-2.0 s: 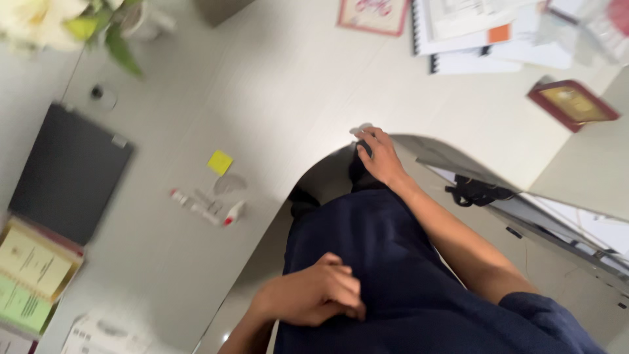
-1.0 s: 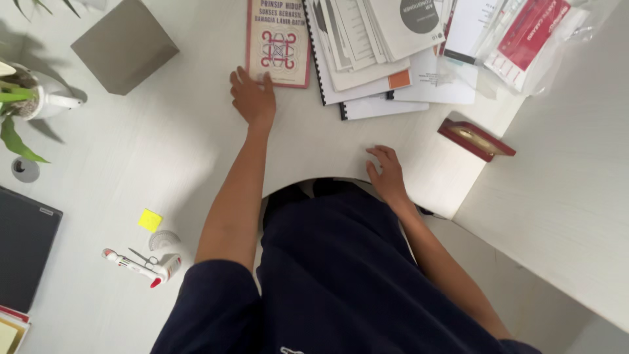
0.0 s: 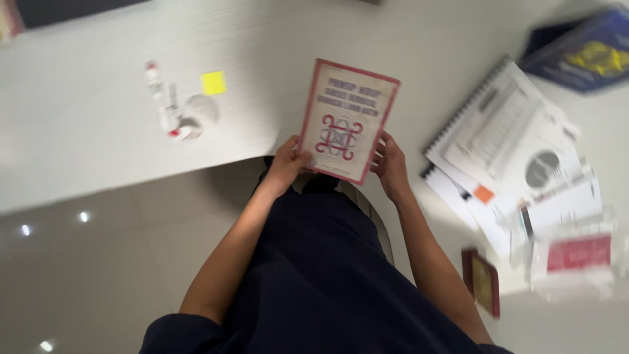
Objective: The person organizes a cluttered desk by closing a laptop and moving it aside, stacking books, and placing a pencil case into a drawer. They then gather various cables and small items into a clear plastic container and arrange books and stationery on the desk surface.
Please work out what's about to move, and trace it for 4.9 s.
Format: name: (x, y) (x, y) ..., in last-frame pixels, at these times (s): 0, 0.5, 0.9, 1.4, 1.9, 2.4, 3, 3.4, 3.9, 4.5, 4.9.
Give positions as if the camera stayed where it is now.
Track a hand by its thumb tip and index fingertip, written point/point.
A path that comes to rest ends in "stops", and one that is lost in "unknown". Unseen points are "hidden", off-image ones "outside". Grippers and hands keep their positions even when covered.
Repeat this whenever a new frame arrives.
pink-bordered Prinsip Hidup book: (348, 122) (260, 143) (129, 188) (21, 185) outside outside outside (33, 144) outside stops
left hand: (311, 153)/(312, 143) (229, 186)/(234, 177) (117, 230)/(124, 219) (47, 258)/(56, 249) outside outside outside outside outside outside outside
right hand: (385, 140)/(377, 129) (275, 162)/(274, 141) (123, 194)/(121, 176) (5, 183)/(2, 170) outside outside outside (30, 154)/(37, 142) (6, 190)/outside outside outside

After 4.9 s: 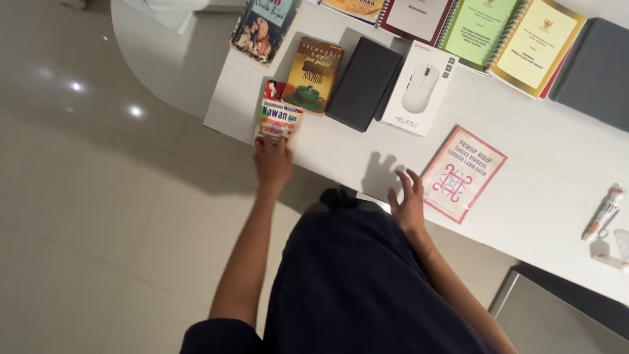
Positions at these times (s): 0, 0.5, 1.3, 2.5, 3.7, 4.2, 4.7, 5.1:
colorful Dale Carnegie paperback: (279, 118) (259, 119) (253, 140) (248, 133) (277, 144) (339, 180) (459, 207) (455, 201)
left hand: (286, 148)/(280, 136) (258, 140)/(250, 128) (234, 144)/(236, 140) (219, 102)/(242, 119) (242, 127)/(250, 132) (260, 137)/(266, 132) (281, 155)/(284, 150) (281, 161)/(281, 157)
right hand: (390, 191)/(398, 172) (365, 184)/(371, 168) (259, 158)/(264, 154) (239, 139)/(233, 139) (247, 158)/(266, 149) (315, 198)/(334, 196) (444, 224)/(458, 216) (443, 222)/(449, 218)

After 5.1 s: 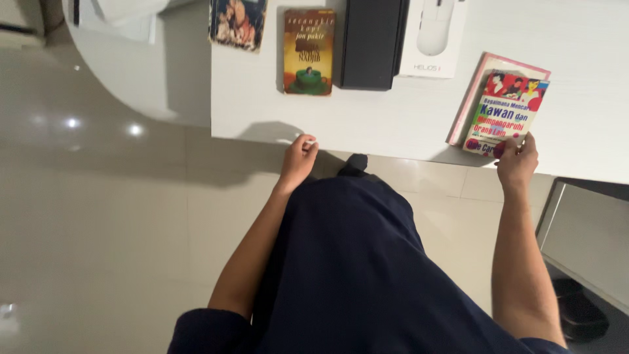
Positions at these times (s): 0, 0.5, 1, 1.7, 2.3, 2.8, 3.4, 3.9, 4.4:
colorful Dale Carnegie paperback: (505, 114) (485, 119) stops
white desk drawer: hidden hidden hidden hidden (266, 128) hidden hidden hidden (291, 132)
left hand: (317, 144)/(314, 140) (283, 110)/(279, 109) (292, 109)/(268, 96) (242, 146)/(235, 138) (196, 183)/(196, 179) (211, 196)/(213, 193) (224, 184)/(226, 181) (210, 224)/(212, 224) (216, 223)/(217, 221)
right hand: (510, 140)/(514, 133) (484, 135)/(516, 125) (381, 174)/(391, 161) (336, 159)/(331, 154) (296, 140)/(296, 135) (301, 145)/(302, 141) (311, 128)/(311, 121) (305, 136)/(305, 134) (308, 140)/(306, 137)

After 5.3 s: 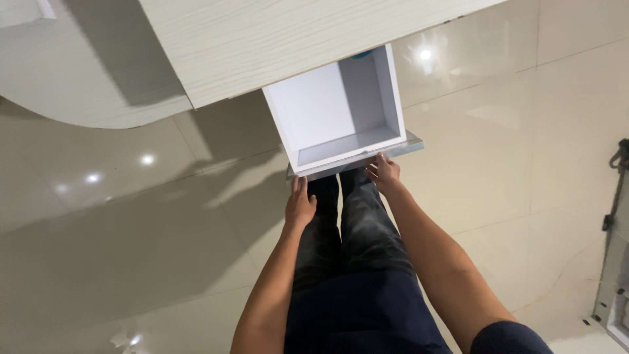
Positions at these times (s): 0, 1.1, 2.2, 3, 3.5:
white desk drawer: (339, 113) (338, 144) (317, 127) stops
left hand: (314, 196)/(302, 176) (319, 237)/(310, 220) (311, 184)/(308, 174) outside (471, 15)/outside
right hand: (379, 152)/(374, 158) (384, 195)/(380, 199) (455, 166)/(465, 165) outside outside

